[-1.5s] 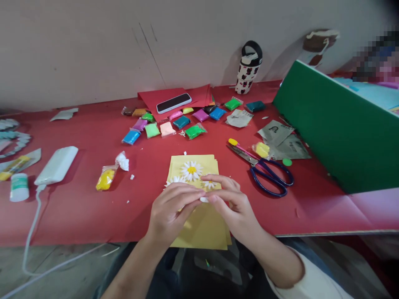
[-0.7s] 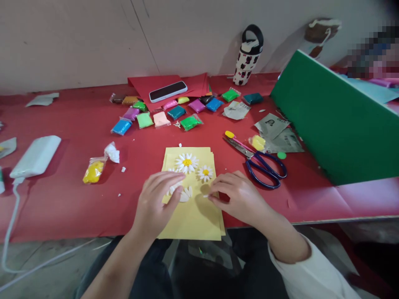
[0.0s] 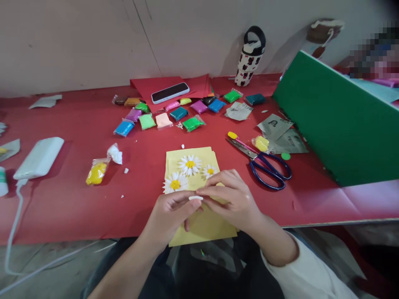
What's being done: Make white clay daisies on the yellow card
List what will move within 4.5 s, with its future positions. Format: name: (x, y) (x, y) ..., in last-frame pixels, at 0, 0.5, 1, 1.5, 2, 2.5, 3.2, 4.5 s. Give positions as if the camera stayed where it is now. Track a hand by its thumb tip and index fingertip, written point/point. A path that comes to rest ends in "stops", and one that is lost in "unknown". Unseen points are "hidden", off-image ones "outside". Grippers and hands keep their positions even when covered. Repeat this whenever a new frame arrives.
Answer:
left hand: (201, 197)/(206, 194) (195, 195)/(201, 192) (194, 192)/(202, 200) (198, 197)/(205, 202) (201, 200)/(203, 201) (200, 201)/(200, 189) (195, 198)/(194, 187) (195, 197)/(195, 187)
right hand: (201, 195)/(199, 194) (195, 195)/(193, 191) (196, 195)/(193, 192) (195, 198)/(191, 197) (196, 198)/(191, 197) (198, 194)/(193, 192) (200, 195)/(198, 193) (205, 192)/(204, 192)

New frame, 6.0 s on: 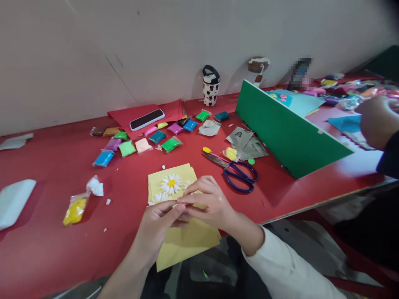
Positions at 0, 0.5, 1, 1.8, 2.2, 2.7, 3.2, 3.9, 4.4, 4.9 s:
left hand: (184, 203)/(188, 205) (182, 204)/(184, 206) (184, 206)/(188, 209) (179, 208)/(177, 194) (181, 210)/(180, 202) (179, 210)/(175, 199) (182, 206)/(185, 206) (182, 206)/(186, 209) (180, 209)/(183, 204) (183, 208)/(189, 210)
right hand: (181, 206)/(179, 203) (178, 211)/(175, 203) (182, 208)/(180, 208) (185, 204)/(182, 201) (184, 207)/(181, 204) (183, 207)/(183, 204) (182, 208)/(181, 207) (181, 211)/(177, 208) (181, 210)/(180, 207) (178, 214)/(178, 208)

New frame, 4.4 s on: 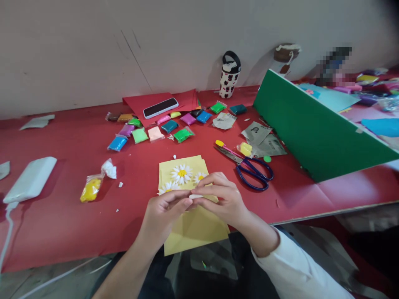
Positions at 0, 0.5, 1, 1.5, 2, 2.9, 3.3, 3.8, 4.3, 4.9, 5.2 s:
left hand: (192, 197)/(194, 193) (195, 197)/(200, 199) (197, 198)/(201, 200) (189, 199)/(190, 192) (188, 199)/(186, 191) (187, 201)/(190, 197) (189, 203)/(191, 190) (186, 201)/(190, 195) (189, 202)/(189, 198) (189, 202)/(189, 198) (189, 202)/(189, 194)

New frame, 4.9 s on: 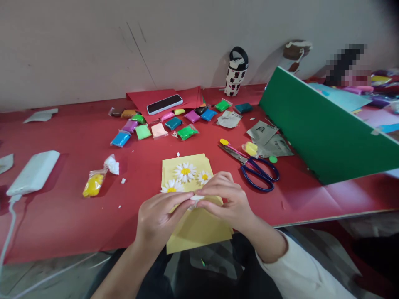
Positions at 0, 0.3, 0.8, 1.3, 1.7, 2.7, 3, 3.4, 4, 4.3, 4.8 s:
white clay petal: (197, 198) (197, 197) (198, 197) (195, 198) (193, 199) (194, 200) (195, 201) (199, 212) (205, 215) (205, 215) (192, 216)
left hand: (193, 200)/(193, 197) (193, 201)/(193, 192) (196, 197)/(198, 197) (195, 202)/(196, 193) (197, 203)/(194, 190) (195, 204)/(193, 193) (197, 208)/(194, 190) (175, 200)/(174, 185) (169, 215)/(173, 212) (176, 224)/(179, 223) (185, 222)/(180, 220)
right hand: (195, 202)/(196, 197) (197, 200)/(198, 197) (198, 198)/(198, 197) (199, 199)/(197, 197) (199, 198)/(199, 200) (201, 199)/(200, 200) (202, 201)/(202, 201) (205, 211)/(206, 211) (214, 216)/(211, 212) (211, 213)/(212, 215) (199, 215)/(200, 217)

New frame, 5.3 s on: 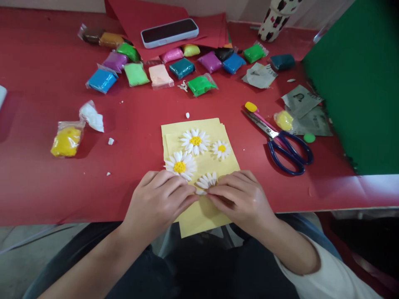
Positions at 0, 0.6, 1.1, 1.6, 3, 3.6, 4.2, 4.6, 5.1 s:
white clay petal: (201, 192) (201, 192) (201, 190) (202, 190) (200, 188) (200, 188) (215, 183) stops
left hand: (194, 194)/(192, 192) (194, 194)/(192, 191) (194, 192)/(191, 190) (194, 192)/(191, 190) (175, 180)/(177, 173) (151, 171)/(159, 162) (150, 170)/(160, 160) (217, 204)/(226, 188) (216, 200)/(221, 179)
right hand: (210, 192)/(211, 194) (210, 193)/(212, 195) (209, 192)/(214, 194) (209, 189)/(214, 192) (235, 169)/(230, 170) (224, 174)/(213, 169) (222, 183)/(217, 176) (224, 182)/(219, 176) (225, 180)/(218, 181)

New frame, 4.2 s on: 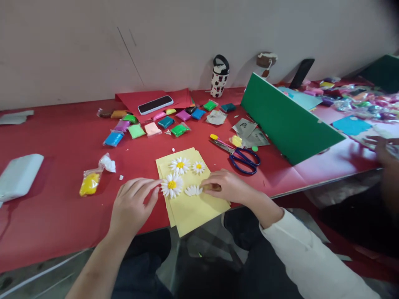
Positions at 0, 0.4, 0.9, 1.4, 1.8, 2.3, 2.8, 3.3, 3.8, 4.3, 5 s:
bag of white clay: (107, 163) (107, 163) (107, 163) (107, 163) (107, 163) (107, 163) (107, 163) (107, 163) (107, 163) (104, 165) (168, 177)
left hand: (154, 189)/(159, 181) (202, 205)/(204, 191) (202, 204)/(202, 187) (201, 204)/(201, 189) (194, 201)/(197, 188) (194, 200)/(197, 189) (193, 201)/(197, 188) (155, 188)/(159, 177) (99, 185)/(103, 172) (107, 166)/(100, 165) (163, 177)/(165, 164)
right hand: (205, 191)/(201, 188) (207, 191)/(203, 188) (206, 189)/(203, 191) (207, 188)/(203, 189) (206, 190)/(203, 189) (203, 189)/(201, 188) (205, 186)/(202, 184) (203, 182)/(200, 183) (195, 184)/(189, 185) (194, 186)/(188, 188) (179, 170)/(172, 172)

